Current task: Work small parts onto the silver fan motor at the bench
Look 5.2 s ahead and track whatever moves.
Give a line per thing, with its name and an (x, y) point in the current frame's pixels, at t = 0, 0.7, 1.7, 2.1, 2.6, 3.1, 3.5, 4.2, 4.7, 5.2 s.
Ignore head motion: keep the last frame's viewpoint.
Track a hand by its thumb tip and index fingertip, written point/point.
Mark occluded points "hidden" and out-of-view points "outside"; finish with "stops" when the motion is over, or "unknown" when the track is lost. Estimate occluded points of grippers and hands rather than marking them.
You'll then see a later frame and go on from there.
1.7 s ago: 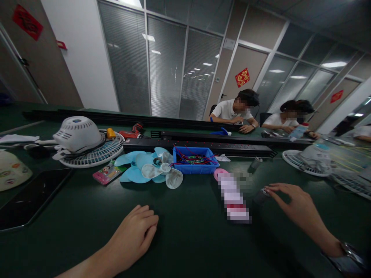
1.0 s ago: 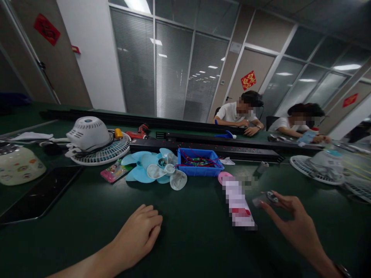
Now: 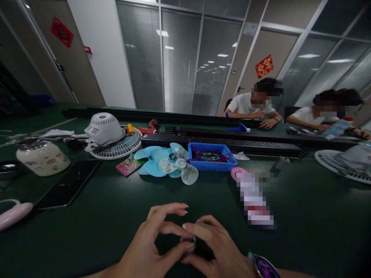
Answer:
silver cylindrical fan motor: (188, 243) (187, 243) (215, 259) (315, 245) (314, 234) (311, 225) (303, 220) (305, 222) (348, 268) (348, 268)
left hand: (189, 241)/(189, 211) (172, 247)/(174, 218) (175, 272)/(170, 230) outside/(155, 254) outside/(157, 267) outside/(158, 263) outside/(163, 276) outside outside/(157, 275) outside
right hand: (185, 263)/(184, 230) (185, 259)/(183, 226) (217, 276)/(211, 237) (314, 251)/(309, 223) (312, 237)/(309, 215) (307, 231)/(315, 210) (298, 228)/(305, 212) (296, 229)/(305, 214) (316, 260)/(328, 235) outside

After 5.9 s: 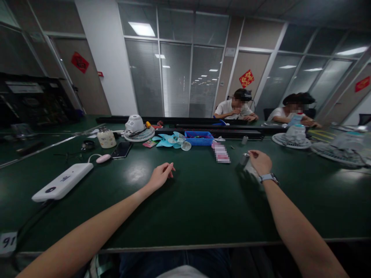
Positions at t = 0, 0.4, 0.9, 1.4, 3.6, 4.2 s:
silver cylindrical fan motor: (245, 159) (245, 159) (245, 159) (248, 157) (183, 177) (183, 177)
left hand: (174, 164)/(174, 171) (174, 165)/(175, 171) (176, 166)/(176, 172) (179, 167)/(177, 172) (178, 177)/(178, 174) (178, 177)/(178, 172)
right hand: (250, 152)/(249, 153) (248, 153)/(247, 154) (247, 153)/(246, 154) (242, 157)/(247, 153) (217, 149)/(230, 149) (213, 150)/(222, 149)

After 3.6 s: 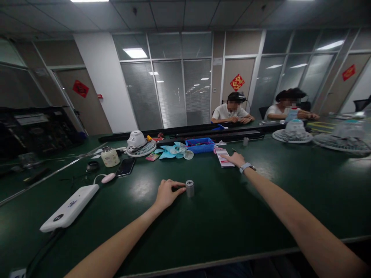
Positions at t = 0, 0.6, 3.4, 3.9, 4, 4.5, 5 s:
right hand: (220, 155)/(232, 153) (216, 157)/(224, 154) unknown

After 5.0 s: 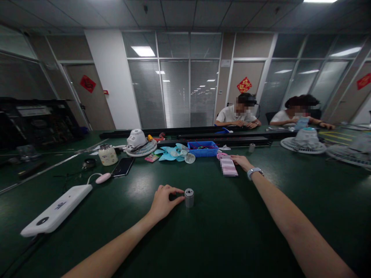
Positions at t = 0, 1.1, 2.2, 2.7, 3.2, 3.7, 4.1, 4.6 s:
silver cylindrical fan motor: (189, 198) (189, 198) (189, 198) (189, 198) (256, 169) (259, 177) stops
tiny dark motor part: hidden hidden hidden hidden hidden (184, 200) (198, 190) hidden
left hand: (184, 197)/(183, 192) (184, 197)/(183, 192) (184, 197)/(183, 192) (184, 198)/(184, 194) (186, 199)/(186, 194) (175, 182)/(174, 182) (176, 183)/(174, 183) (176, 184)/(175, 184)
right hand: (230, 158)/(229, 157) (232, 175)/(231, 153) (227, 161)/(225, 159) (187, 208)/(187, 194) (248, 169)/(251, 169) (202, 195)/(200, 184) (202, 187)/(201, 185) (258, 165)/(258, 166)

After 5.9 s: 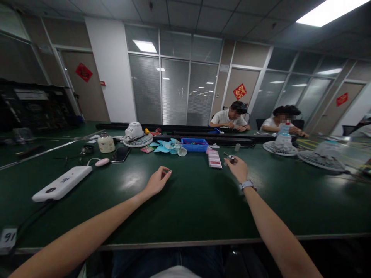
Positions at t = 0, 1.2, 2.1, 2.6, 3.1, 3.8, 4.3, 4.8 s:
silver cylindrical fan motor: (230, 161) (178, 181) (239, 165) stops
tiny dark motor part: hidden hidden (173, 181) (171, 181) (197, 163) hidden hidden hidden
left hand: (171, 172)/(169, 171) (173, 178)/(174, 178) (170, 171)/(171, 172) stops
right hand: (224, 160)/(228, 158) (175, 186)/(175, 178) (235, 162)/(242, 160) (172, 188)/(167, 181) (201, 166)/(198, 163) (241, 158)/(240, 157) (241, 159)/(241, 158) (236, 162)/(240, 158)

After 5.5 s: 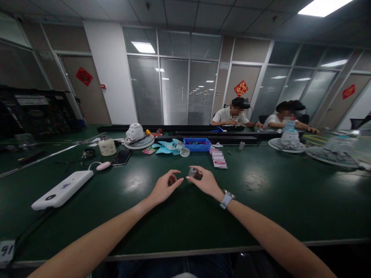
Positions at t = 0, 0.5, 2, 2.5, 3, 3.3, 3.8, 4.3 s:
silver cylindrical fan motor: (192, 173) (185, 182) (242, 164) stops
left hand: (182, 179)/(181, 173) (185, 176)/(186, 175) (174, 173)/(173, 173) (173, 173)/(172, 173) (207, 222)/(209, 212) (209, 227)/(206, 222) (186, 186)/(182, 184) (172, 171)/(168, 171)
right hand: (189, 177)/(190, 167) (180, 189)/(181, 180) (217, 159)/(221, 150) (183, 188)/(175, 188) (179, 194)/(175, 194) (179, 194)/(173, 193) (202, 170)/(195, 168) (242, 156)/(239, 154)

